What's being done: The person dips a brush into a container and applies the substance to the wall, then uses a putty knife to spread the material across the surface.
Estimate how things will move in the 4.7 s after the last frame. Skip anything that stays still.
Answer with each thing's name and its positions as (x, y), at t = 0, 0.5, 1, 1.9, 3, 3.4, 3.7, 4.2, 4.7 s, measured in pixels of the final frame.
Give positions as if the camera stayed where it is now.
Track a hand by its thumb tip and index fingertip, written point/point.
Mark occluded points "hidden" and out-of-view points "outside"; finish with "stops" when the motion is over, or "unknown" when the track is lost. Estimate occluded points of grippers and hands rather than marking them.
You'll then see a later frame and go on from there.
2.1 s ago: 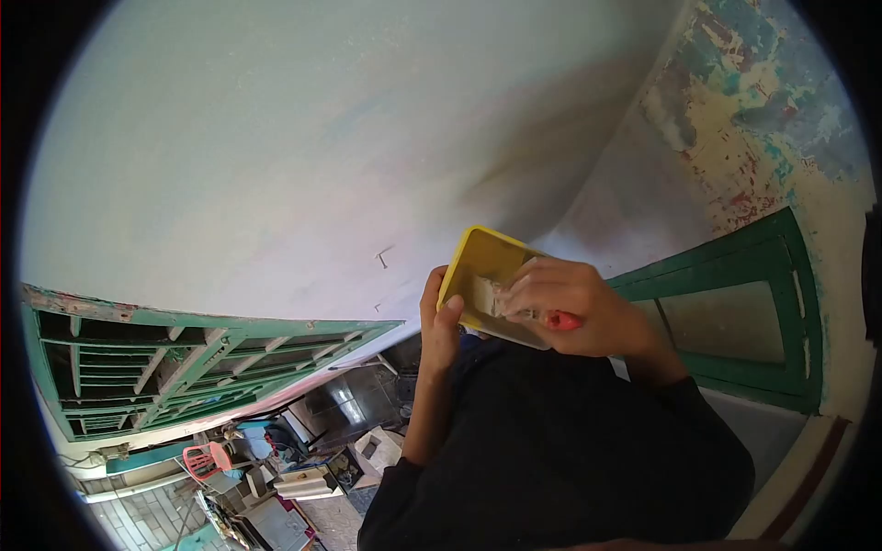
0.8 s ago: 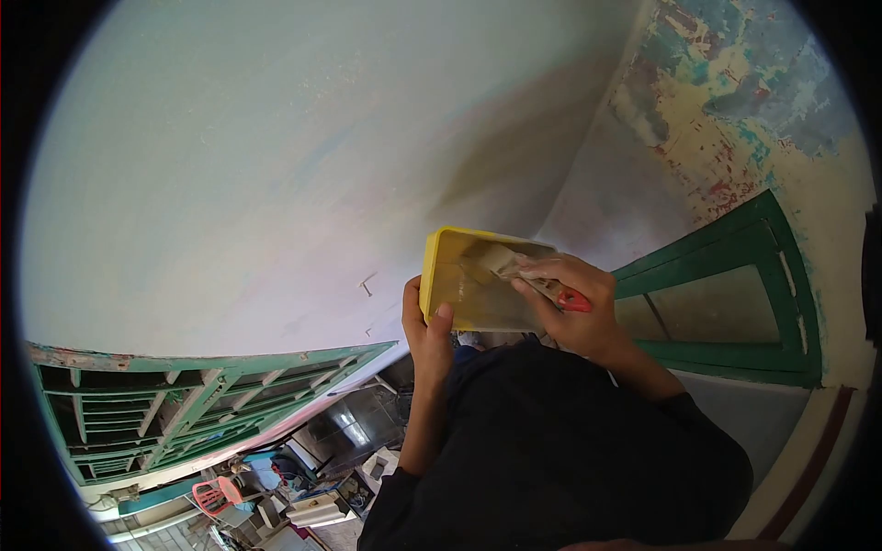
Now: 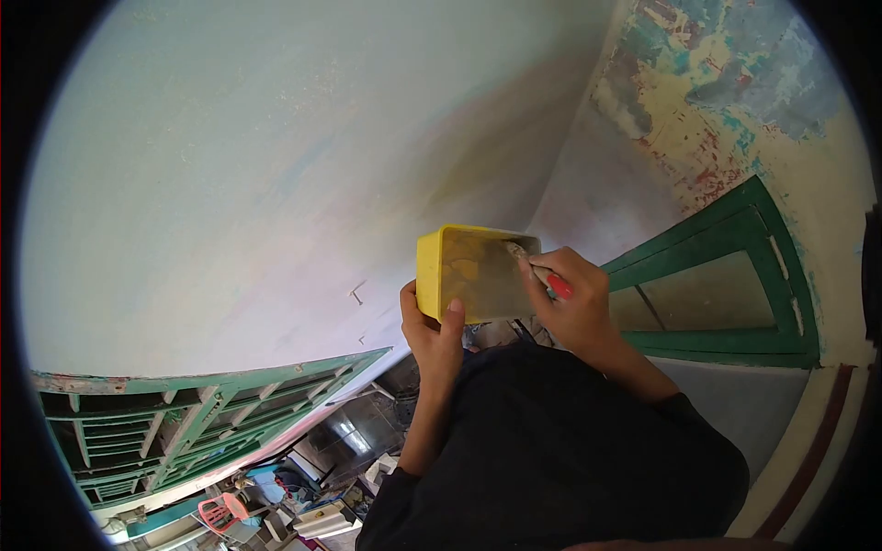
yellow plastic paint container: (477, 274) (484, 279) (483, 276) (470, 268) (451, 274) (445, 283) (440, 295) (413, 331) (374, 359)
paintbrush with red-tipped handle: (537, 270) (553, 267) (569, 260) (588, 269) (583, 268) (571, 276) (557, 258) (421, 296) (287, 405)
left hand: (455, 297)/(432, 279) (474, 306)/(439, 283) (472, 303)/(443, 285) (455, 294)/(431, 282) (420, 303)/(413, 294) (414, 311)/(406, 302) (404, 322)/(406, 315) (382, 366)/(386, 352) (364, 389)/(367, 373)
right hand: (531, 268)/(539, 266) (538, 257)/(554, 264) (573, 244)/(582, 250) (598, 258)/(610, 258) (588, 256)/(598, 258) (573, 264)/(582, 265) (582, 238)/(580, 242) (426, 302)/(449, 286) (293, 408)/(268, 416)

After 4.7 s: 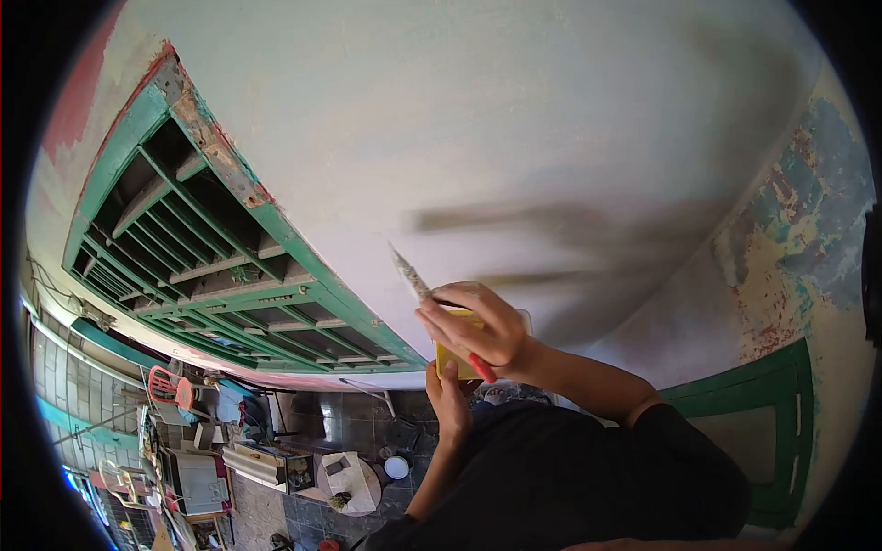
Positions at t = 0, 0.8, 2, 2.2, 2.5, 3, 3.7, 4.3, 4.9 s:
yellow plastic paint container: (469, 344) (488, 346) (511, 351) (516, 350) (525, 346) (533, 345) (531, 344) (520, 339) (525, 335)
paintbrush with red-tipped handle: (436, 310) (523, 308) (566, 286) (710, 254) (618, 273) (704, 247) (626, 271) (718, 259) (640, 238)
left hand: (447, 361)/(452, 353) (459, 356)/(463, 347) (480, 354)/(488, 339) (478, 356)/(488, 342) (490, 350)/(497, 337) (498, 349)/(504, 335) (497, 346)/(500, 336) (485, 344)/(488, 335) (492, 340)/(492, 335)
right hand: (427, 320)/(423, 304) (506, 319)/(523, 309) (552, 284)/(567, 272) (691, 243)/(705, 240) (603, 263)/(618, 253) (699, 232)/(705, 230) (620, 257)/(624, 255) (706, 238)/(711, 242) (627, 224)/(640, 221)

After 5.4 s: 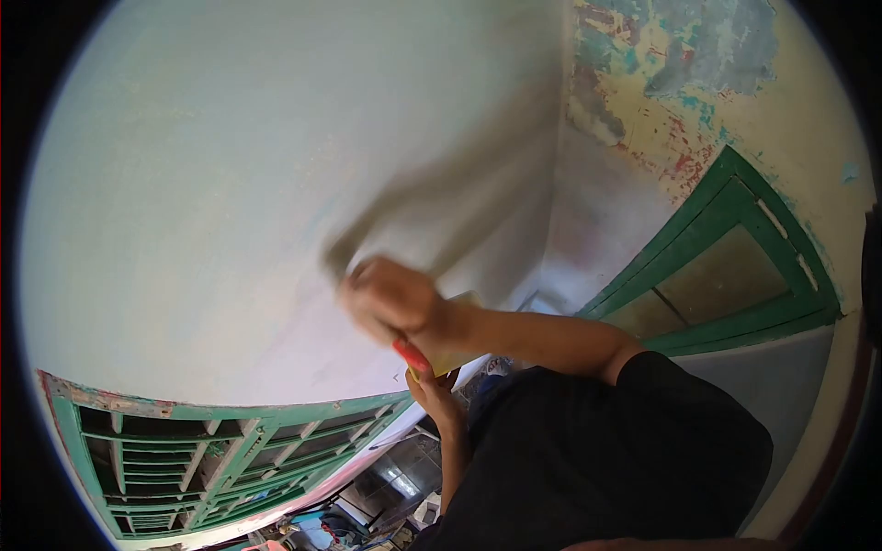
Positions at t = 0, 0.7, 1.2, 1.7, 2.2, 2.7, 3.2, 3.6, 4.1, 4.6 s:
yellow plastic paint container: (448, 340) (448, 339) (450, 337) (438, 346) (463, 322) (462, 305) (451, 332) (461, 314) (450, 314) (445, 333)
paintbrush with red-tipped handle: (376, 320) (449, 223) (513, 188) (414, 298) (512, 180) (377, 328) (436, 227) (488, 145) (322, 361) (541, 110)
left hand: (420, 365)/(418, 352) (420, 366)/(422, 358) (424, 364)/(425, 356) (423, 366)/(426, 358) (439, 349)/(437, 341) (433, 354)/(428, 343) (427, 357)/(425, 348) (434, 339)/(432, 330) (432, 354)/(430, 343) (422, 361)/(420, 353)
right hand: (358, 319)/(355, 306) (430, 198)/(433, 195) (497, 180)/(505, 180) (399, 297)/(400, 279) (496, 173)/(502, 166) (376, 333)/(362, 326) (417, 206)/(419, 192) (464, 140)/(466, 129) (320, 372)/(310, 361) (508, 98)/(517, 94)

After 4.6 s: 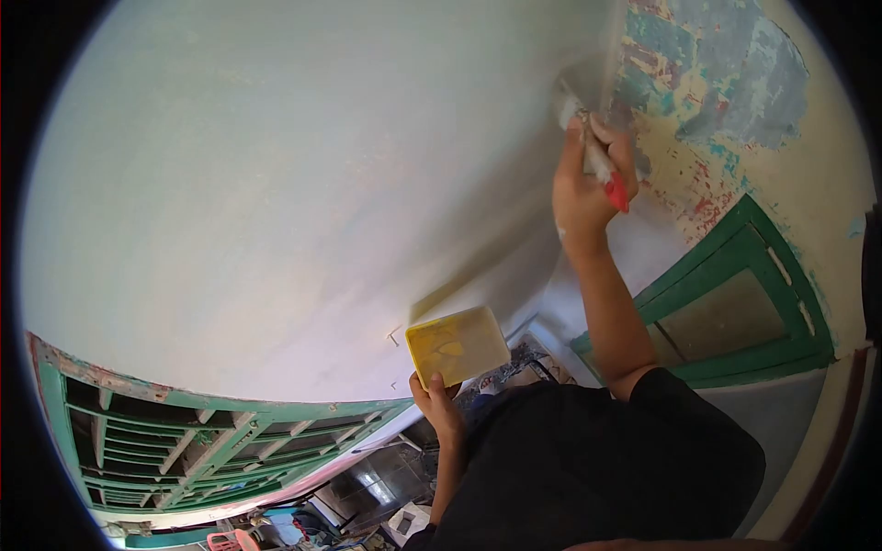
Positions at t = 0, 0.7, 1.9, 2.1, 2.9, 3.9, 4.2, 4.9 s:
yellow plastic paint container: (456, 347) (473, 337) (458, 346) (463, 314) (483, 326) (480, 334) (468, 360) (474, 353)
paintbrush with red-tipped handle: (591, 145) (541, 140) (429, 217) (303, 358) (430, 318) (420, 345) (591, 187) (578, 177)
left hand: (432, 373)/(429, 364) (445, 358)/(442, 351) (432, 374)/(428, 362) (438, 366)/(435, 355) (448, 364)/(444, 356) (447, 382)/(440, 370) (448, 384)/(441, 373) (451, 378)/(446, 366)
right hand: (562, 127)/(572, 126) (521, 126)/(532, 119) (419, 178)/(410, 164) (292, 353)/(273, 340) (412, 321)/(411, 316) (412, 358)/(408, 347) (581, 176)/(585, 175) (560, 169)/(564, 171)

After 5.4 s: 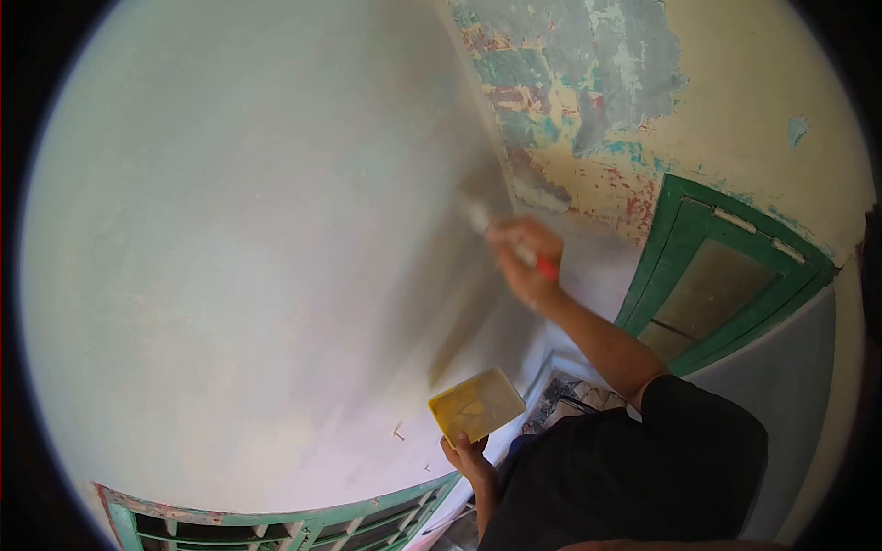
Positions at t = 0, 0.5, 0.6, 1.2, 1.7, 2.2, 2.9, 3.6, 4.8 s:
yellow plastic paint container: (475, 406) (479, 399) (481, 396) (491, 383) (495, 386) (487, 392) (476, 421) (464, 442) (466, 432)
paintbrush with red-tipped handle: (510, 241) (533, 185) (489, 217) (449, 255) (439, 301) (492, 292) (472, 336) (441, 418) (493, 413)
left hand: (457, 433)/(454, 424) (457, 422)/(455, 413) (459, 420)/(457, 412) (468, 409)/(466, 401) (476, 402)/(474, 395) (469, 415)/(467, 410) (461, 445)/(461, 440) (454, 466)/(453, 460) (463, 453)/(451, 450)
right hand: (495, 239)/(495, 239) (524, 183)/(522, 179) (482, 209)/(476, 209) (446, 250)/(439, 251) (430, 299)/(425, 302) (477, 297)/(470, 290) (467, 340)/(452, 335) (441, 426)/(426, 427) (483, 417)/(486, 411)

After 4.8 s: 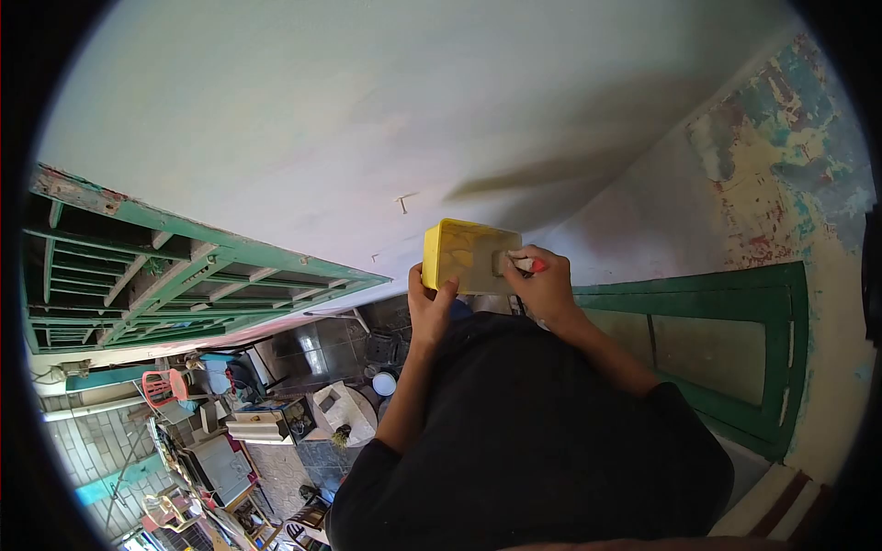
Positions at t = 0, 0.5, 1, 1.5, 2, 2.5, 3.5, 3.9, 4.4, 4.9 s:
yellow plastic paint container: (471, 258) (478, 252) (485, 248) (484, 246) (494, 247) (497, 246) (481, 251) (446, 263) (422, 272) (424, 267)
paintbrush with red-tipped handle: (518, 263) (550, 260) (541, 263) (593, 262) (584, 263) (581, 268) (571, 251) (510, 249) (450, 241) (448, 237)
left hand: (452, 276)/(437, 263) (457, 271)/(444, 259) (467, 268)/(450, 254) (465, 263)/(449, 251) (471, 264)/(457, 254) (473, 262)/(462, 253) (454, 265)/(449, 260) (415, 279)/(418, 271) (397, 291)/(397, 284) (398, 286)/(399, 280)
right hand: (507, 259)/(513, 254) (541, 255)/(542, 256) (528, 259)/(533, 257) (584, 255)/(584, 256) (580, 257)/(580, 257) (582, 261)/(582, 260) (587, 253)/(581, 245) (508, 256)/(507, 242) (452, 255)/(444, 247) (450, 249)/(443, 241)

